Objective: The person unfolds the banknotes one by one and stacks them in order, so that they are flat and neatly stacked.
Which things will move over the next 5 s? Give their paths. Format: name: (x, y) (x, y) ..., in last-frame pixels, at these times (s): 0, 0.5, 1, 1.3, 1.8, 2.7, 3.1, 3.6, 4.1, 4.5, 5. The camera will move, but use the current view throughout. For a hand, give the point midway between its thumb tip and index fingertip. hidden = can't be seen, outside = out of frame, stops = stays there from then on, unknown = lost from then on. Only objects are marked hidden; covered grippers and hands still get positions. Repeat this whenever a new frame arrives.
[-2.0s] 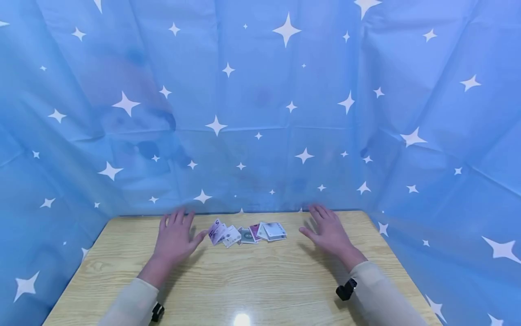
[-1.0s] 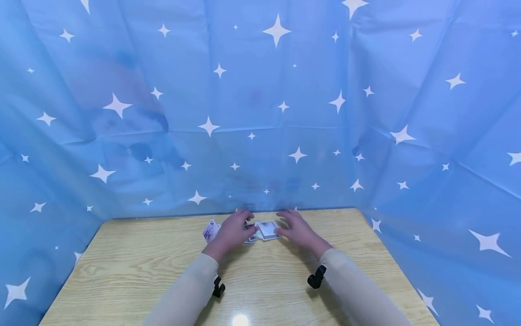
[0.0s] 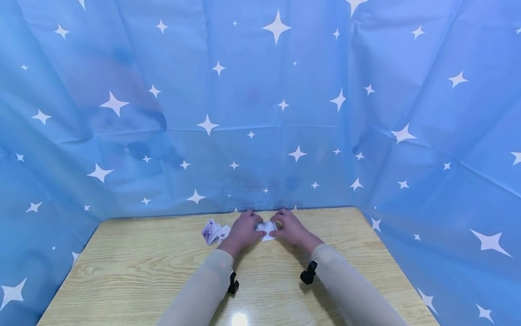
pale blue 10 banknote: (266, 229) (268, 230) (271, 231) (270, 227) (269, 227) (261, 240) (256, 247) stops
left hand: (271, 228) (271, 227) (273, 224) (271, 222) (267, 224) (263, 237) (263, 236) (263, 240) (261, 241) (260, 242) (255, 242)
right hand: (276, 228) (277, 228) (279, 224) (280, 224) (282, 226) (273, 231) (268, 237) (267, 238) (266, 239) (269, 239) (276, 237)

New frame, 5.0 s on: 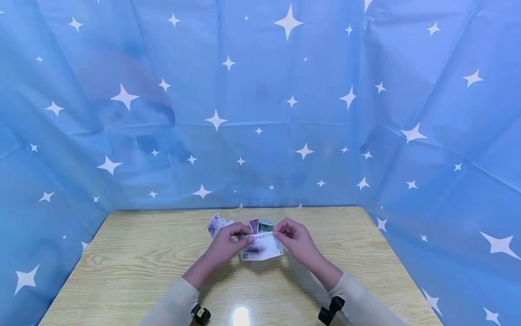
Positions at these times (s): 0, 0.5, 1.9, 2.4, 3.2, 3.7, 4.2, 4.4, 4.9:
pale blue 10 banknote: (261, 247) (258, 250) (254, 260) (252, 262) stops
left hand: (261, 238) (256, 240) (252, 251) (250, 254) (249, 256) (249, 255) (247, 250) (242, 243) (222, 230)
right hand: (281, 234) (279, 236) (271, 250) (269, 253) (269, 254) (269, 255) (267, 252) (264, 249) (244, 233)

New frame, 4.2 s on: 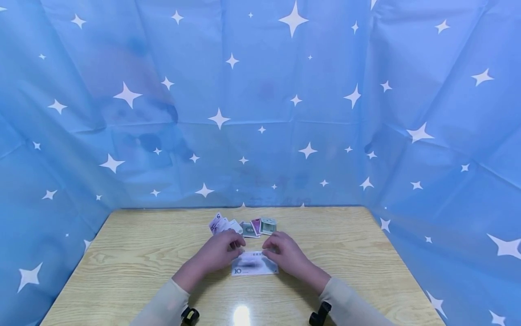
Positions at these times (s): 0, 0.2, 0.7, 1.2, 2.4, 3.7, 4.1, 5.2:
purple 5 banknote: (217, 224) (217, 224) (217, 224) (217, 224) (219, 224) (224, 222) (229, 223) (238, 232)
left hand: (249, 249) (244, 243) (224, 229) (220, 225) (223, 227) (225, 229) (228, 225) (239, 225)
right hand: (269, 252) (266, 249) (246, 233) (230, 217) (227, 226) (232, 213) (240, 217) (248, 222)

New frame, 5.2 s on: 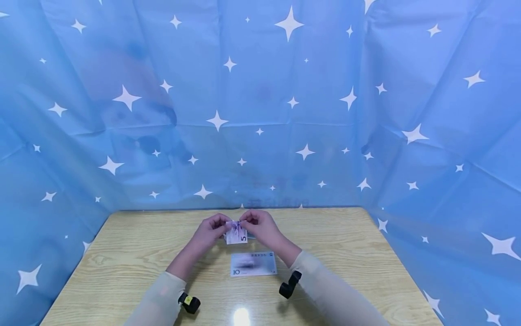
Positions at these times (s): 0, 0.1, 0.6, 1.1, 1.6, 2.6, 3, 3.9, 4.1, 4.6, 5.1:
purple 5 banknote: (236, 233) (237, 231) (240, 229) (241, 231) (245, 234) (246, 237) (246, 237) (255, 239) (256, 238) (255, 240) (254, 243)
left hand: (238, 226) (240, 229) (243, 235) (242, 227) (246, 229) (250, 229) (249, 229) (250, 231) stops
right hand: (246, 223) (247, 222) (252, 220) (254, 235) (255, 226) (256, 228) (256, 229) (265, 233) (267, 232) (272, 231) (274, 234)

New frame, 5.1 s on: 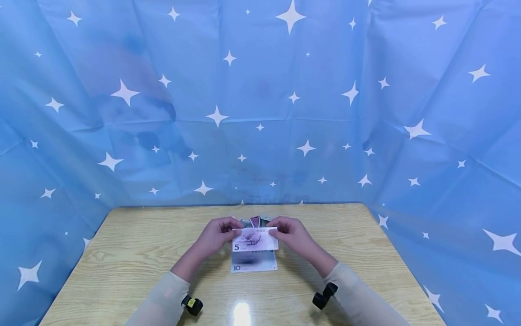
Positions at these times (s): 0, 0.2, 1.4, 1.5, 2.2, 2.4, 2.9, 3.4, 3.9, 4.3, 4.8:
purple 5 banknote: (255, 239) (255, 240) (254, 257) stops
left hand: (248, 231) (248, 233) (249, 248) (249, 248) (248, 251) (248, 252) (248, 254) (248, 253) (248, 253) (249, 245) (255, 223)
right hand: (274, 231) (274, 232) (273, 248) (273, 248) (272, 250) (271, 251) (271, 252) (271, 252) (271, 252) (278, 244) (288, 222)

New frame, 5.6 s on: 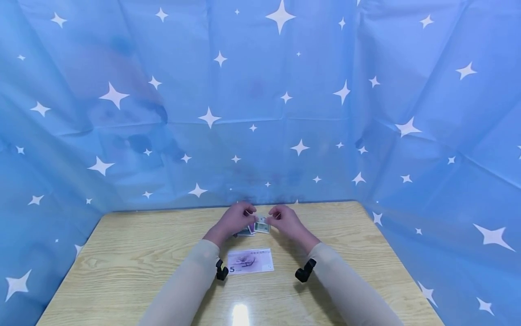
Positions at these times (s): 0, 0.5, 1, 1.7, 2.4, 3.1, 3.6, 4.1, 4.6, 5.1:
green and white banknote: (262, 225) (262, 222) (262, 221) (261, 222) (262, 218) (258, 227) (254, 232) stops
left hand: (263, 215) (265, 222) (265, 222) (265, 215) (261, 214) (260, 227) stops
right hand: (273, 218) (270, 222) (270, 223) (270, 218) (276, 217) (269, 218) (264, 224) stops

